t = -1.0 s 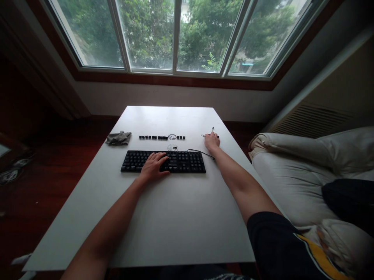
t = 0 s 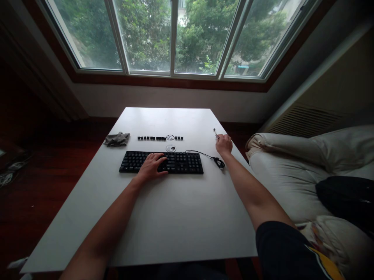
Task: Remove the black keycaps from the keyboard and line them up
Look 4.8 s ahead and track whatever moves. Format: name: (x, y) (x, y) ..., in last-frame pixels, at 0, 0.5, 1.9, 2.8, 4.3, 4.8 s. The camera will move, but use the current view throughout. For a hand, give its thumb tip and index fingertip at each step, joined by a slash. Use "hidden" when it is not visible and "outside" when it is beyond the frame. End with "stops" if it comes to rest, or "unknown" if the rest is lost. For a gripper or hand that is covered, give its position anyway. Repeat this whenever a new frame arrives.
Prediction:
wire keycap puller: (217, 138) (197, 145) (181, 151) (182, 152) (178, 155) (179, 155)
left hand: (167, 172)/(168, 159) (175, 175)/(176, 159) (178, 178)/(179, 162) (176, 168)/(175, 160) (170, 166)/(175, 162) (170, 165)/(175, 162)
right hand: (219, 138)/(218, 137) (196, 143)/(197, 144) (180, 155)/(179, 153) (180, 155)/(181, 154) (176, 157)/(177, 155) (176, 156)/(177, 156)

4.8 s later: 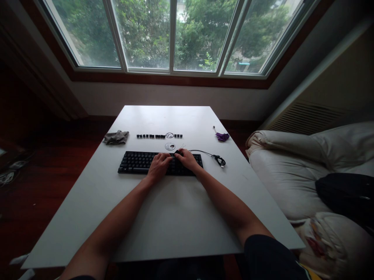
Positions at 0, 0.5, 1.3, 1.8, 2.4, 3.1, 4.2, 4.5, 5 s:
wire keycap puller: (178, 152) (178, 152) (187, 145) (182, 148) (189, 143) (177, 153) stops
right hand: (175, 154)/(176, 153) (175, 155)/(176, 157) (185, 146)/(186, 146) (182, 152)/(181, 151) (186, 144)/(188, 145) (176, 156)/(175, 156) (174, 158)/(173, 157) stops

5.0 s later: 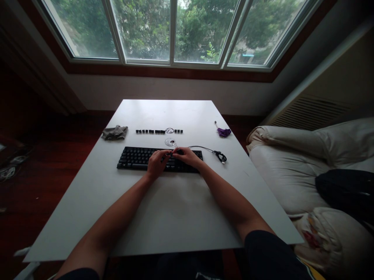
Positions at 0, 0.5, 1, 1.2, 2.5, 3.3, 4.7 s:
wire keycap puller: (175, 149) (174, 151) (174, 150) (174, 150) (186, 127) hidden (179, 148)
black keycap: hidden (170, 154) (171, 153) (171, 153) (184, 131) stops
left hand: (169, 156)/(170, 152) (167, 155)/(170, 151) (168, 155)/(169, 152) (168, 155)/(169, 151) (174, 163)/(176, 157) (173, 163)/(176, 157) (173, 160)/(174, 152)
right hand: (173, 156)/(173, 155) (171, 157)/(171, 155) (171, 156)/(173, 152) (172, 156)/(172, 151) (186, 132)/(186, 130) unknown

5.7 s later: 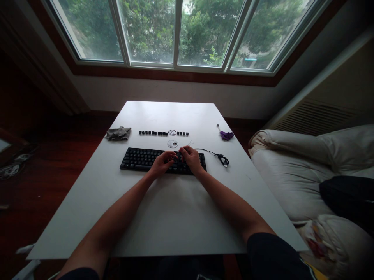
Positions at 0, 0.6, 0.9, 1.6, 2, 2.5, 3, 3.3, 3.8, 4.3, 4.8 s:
wire keycap puller: (182, 152) (183, 150) (184, 150) (192, 144) (194, 143) (189, 144) (192, 147) (199, 141) (186, 145) (178, 151) (193, 131)
black keycap: hidden hidden (180, 158) (188, 152) (190, 152) (190, 152) (190, 150) (191, 148) (183, 153) (175, 158) (192, 135)
left hand: (174, 162)/(176, 155) (176, 165)/(181, 162) (177, 164)/(179, 161) (175, 163)/(177, 159) (175, 163)/(178, 159) (175, 163)/(178, 160) (175, 164)/(177, 160) (175, 163)/(177, 159) (175, 161)/(175, 157) (175, 160)/(173, 157) (180, 173)/(182, 163)
right hand: (181, 148)/(180, 152) (179, 150)/(180, 154) (180, 149)/(181, 154) (189, 146)/(190, 146) (191, 145)/(191, 146) (188, 148)/(188, 149) (189, 150)/(189, 148) (194, 144)/(195, 145) (185, 153)/(183, 152) (177, 160)/(176, 157) (193, 137)/(193, 135)

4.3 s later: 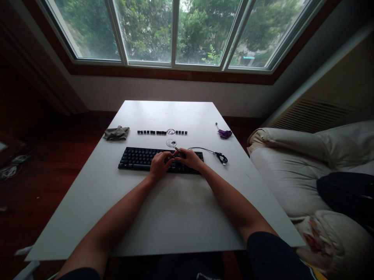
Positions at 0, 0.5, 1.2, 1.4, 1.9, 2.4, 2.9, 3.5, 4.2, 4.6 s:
wire keycap puller: (176, 149) (192, 129) (189, 128) (188, 128) (190, 127) (193, 134) (180, 148) stops
black keycap: (174, 157) (190, 134) stops
left hand: (173, 159)/(171, 156) (179, 171)/(180, 162) (179, 171)/(180, 161) (179, 171)/(180, 161) (179, 171)/(180, 161) (179, 169)/(180, 161) (174, 159)/(174, 155) (174, 160)/(174, 155) (173, 161)/(176, 155) (174, 161)/(176, 157)
right hand: (176, 159)/(175, 155) (191, 136)/(191, 134) (190, 133)/(190, 131) (190, 133)/(190, 131) (190, 132)/(191, 130) (195, 128)/(189, 133) (180, 146)/(177, 147) (177, 149)/(176, 150) (178, 148)/(178, 152) (178, 148)/(179, 152)

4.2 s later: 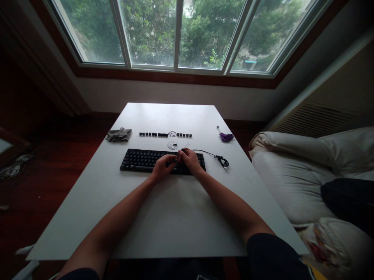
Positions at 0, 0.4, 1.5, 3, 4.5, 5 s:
right hand: (179, 151)/(180, 155) (179, 151)/(180, 155) (179, 152)/(179, 154) (181, 152)/(180, 154) (176, 158)/(174, 155) (176, 157)/(176, 154)

